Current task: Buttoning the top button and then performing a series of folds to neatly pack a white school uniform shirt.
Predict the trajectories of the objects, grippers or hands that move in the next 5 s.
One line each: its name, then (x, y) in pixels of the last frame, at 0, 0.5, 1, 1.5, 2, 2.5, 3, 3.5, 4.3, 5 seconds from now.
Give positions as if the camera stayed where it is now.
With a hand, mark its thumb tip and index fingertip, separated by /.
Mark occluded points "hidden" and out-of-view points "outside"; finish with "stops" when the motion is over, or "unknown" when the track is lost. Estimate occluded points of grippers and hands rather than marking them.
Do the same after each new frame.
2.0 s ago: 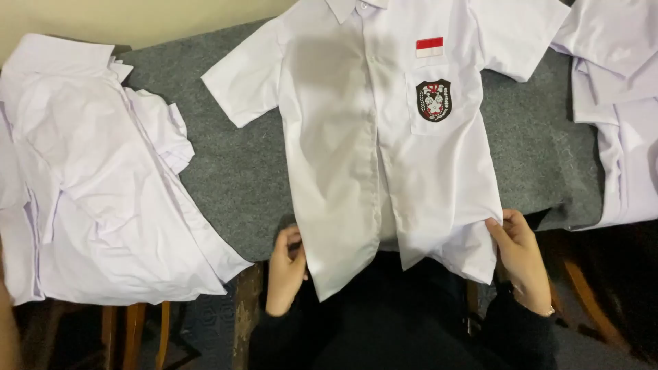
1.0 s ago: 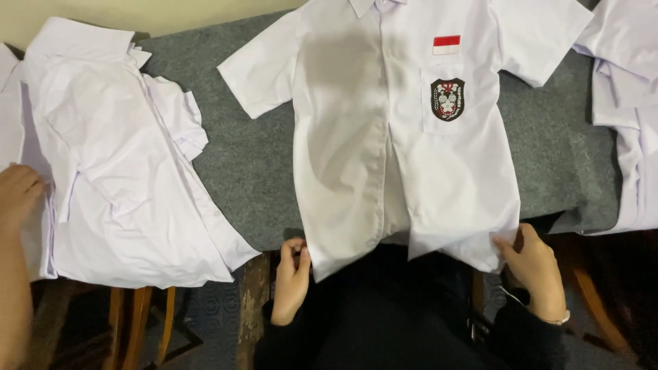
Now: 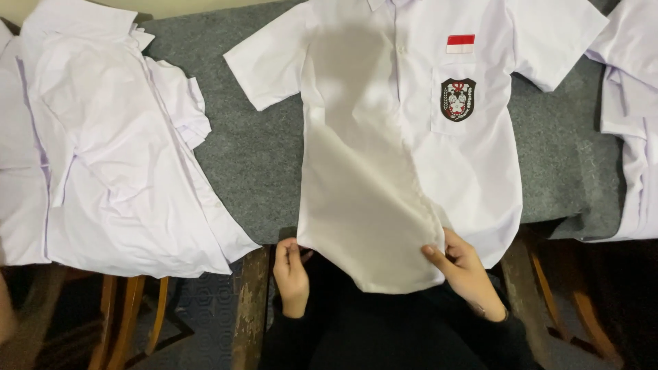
left hand: (292, 245)/(299, 242) (293, 258)/(297, 250) (304, 245)/(300, 254) (355, 157)/(352, 152) (351, 153)/(348, 152) (339, 141)/(336, 143) (216, 147)/(229, 147) (269, 181)/(266, 149) (394, 107)/(390, 107) (399, 114)/(394, 109)
right hand: (426, 246)/(415, 233) (406, 264)/(394, 248) (407, 257)/(418, 256) (409, 245)/(410, 236) (405, 247)/(407, 240) (407, 229)/(415, 229) (407, 230)/(416, 230) (423, 225)/(431, 220) (403, 92)/(410, 90) (415, 99)/(418, 108)

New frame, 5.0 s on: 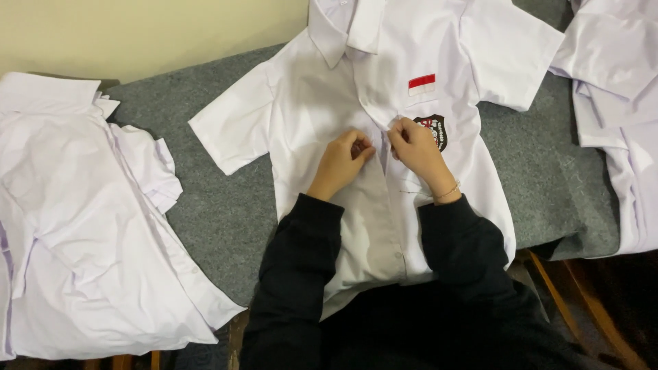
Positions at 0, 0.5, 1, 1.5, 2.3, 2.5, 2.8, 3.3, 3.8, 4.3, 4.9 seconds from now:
right hand: (388, 133)/(392, 142) (391, 145)/(389, 146) (382, 151)/(381, 144) (382, 151)/(383, 138) (382, 151)/(388, 135) (386, 150)/(391, 134) (385, 150)/(391, 134) (382, 150)/(389, 136) (382, 151)/(389, 136) (381, 146)/(387, 129) (373, 151)/(382, 134)

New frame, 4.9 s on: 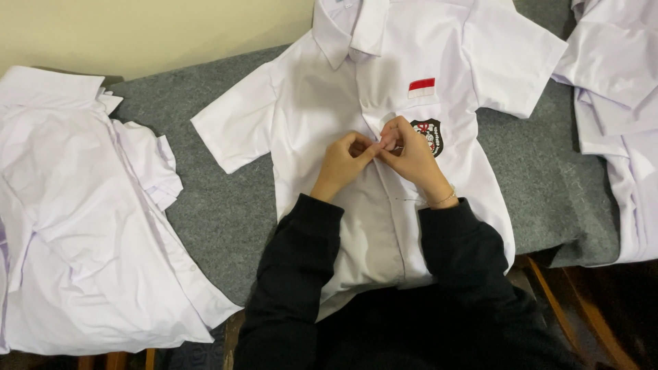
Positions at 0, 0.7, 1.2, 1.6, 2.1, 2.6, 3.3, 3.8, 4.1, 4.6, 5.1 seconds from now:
left hand: (379, 146)/(373, 146) (372, 145)/(367, 147) (370, 146)/(368, 148) (373, 147)/(368, 147) (372, 152)/(364, 143) (372, 153)/(368, 148) (369, 130)/(367, 134) (367, 127)/(368, 140) (360, 107)/(360, 117) (357, 73)/(353, 73) (358, 49)/(355, 62)
right hand: (375, 153)/(384, 136) (374, 162)/(379, 141) (373, 162)/(379, 146) (373, 160)/(377, 145) (380, 152)/(383, 141) (380, 149)/(387, 138) (378, 217)/(395, 201) (414, 289)/(412, 285) (393, 314)/(400, 280) (393, 304)/(399, 311) (400, 305)/(408, 312)

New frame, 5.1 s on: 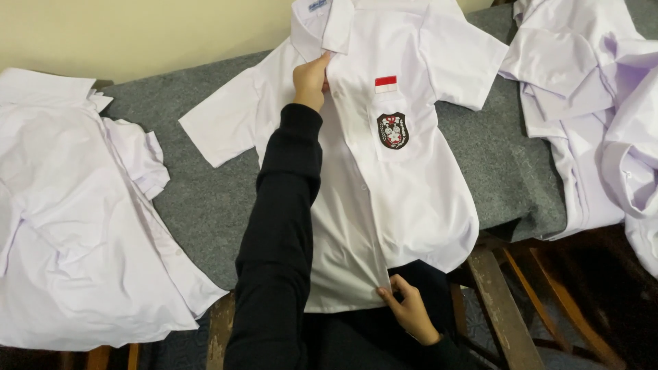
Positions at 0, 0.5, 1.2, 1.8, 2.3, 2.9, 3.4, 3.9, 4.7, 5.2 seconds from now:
white school shirt with flag patch and crest: (351, 149) (349, 148) (347, 151) (348, 152) (349, 158) (349, 158) (351, 159) (352, 161) (354, 163) (349, 159)
left hand: (330, 52)/(328, 65) (315, 46)/(316, 48) (332, 66)/(317, 59) (344, 115)/(335, 96) (357, 210)/(354, 198) (393, 261)/(377, 248) (388, 274)/(376, 260) (411, 109)/(423, 124) (423, 120)/(432, 101) (325, 154)/(314, 137)
right hand: (378, 289)/(386, 295) (379, 290)/(391, 301) (379, 292)/(383, 298) (400, 280)/(404, 262) (419, 268)/(425, 286) (456, 247)/(481, 239) (483, 256)/(494, 241) (469, 251)/(474, 247) (468, 278)/(477, 280) (450, 222)/(473, 207)

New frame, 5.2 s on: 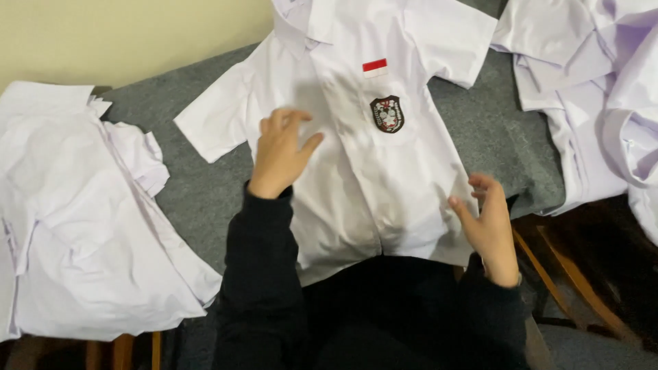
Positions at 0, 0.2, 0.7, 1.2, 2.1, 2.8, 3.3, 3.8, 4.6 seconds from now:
white school shirt with flag patch and crest: (345, 141) (342, 141) (340, 136) (341, 101) stops
left hand: (321, 137)/(310, 122) (267, 168)/(255, 180) (248, 153)/(246, 162) (236, 94)/(231, 98) (327, 113)/(320, 109) (329, 112)/(325, 113) (334, 110)/(331, 109) stops
right hand: (449, 197)/(473, 181) (438, 143)/(458, 127) (434, 96)/(432, 99) (424, 31)/(442, 26) (400, 74)/(441, 48) (347, 114)/(351, 111) (347, 105)/(346, 102) (345, 106)/(341, 102) (343, 103)/(348, 91)

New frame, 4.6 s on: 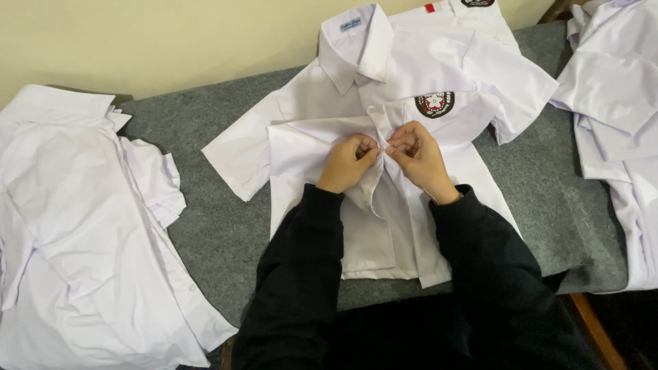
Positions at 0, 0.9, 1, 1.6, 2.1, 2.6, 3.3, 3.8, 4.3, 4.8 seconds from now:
left hand: (376, 151)/(376, 151) (374, 151)/(373, 149) (374, 151)/(373, 148) (379, 149)/(372, 146) (375, 145)/(370, 144) (375, 145)/(370, 144) (380, 146)/(373, 137) (381, 147)/(373, 139) (383, 155)/(368, 145) (384, 156)/(370, 146)
right hand: (386, 149)/(393, 136) (388, 152)/(395, 132) (382, 157)/(394, 132) (375, 157)/(391, 136) (382, 150)/(388, 141) (382, 153)/(389, 140) (384, 145)/(386, 142) stops

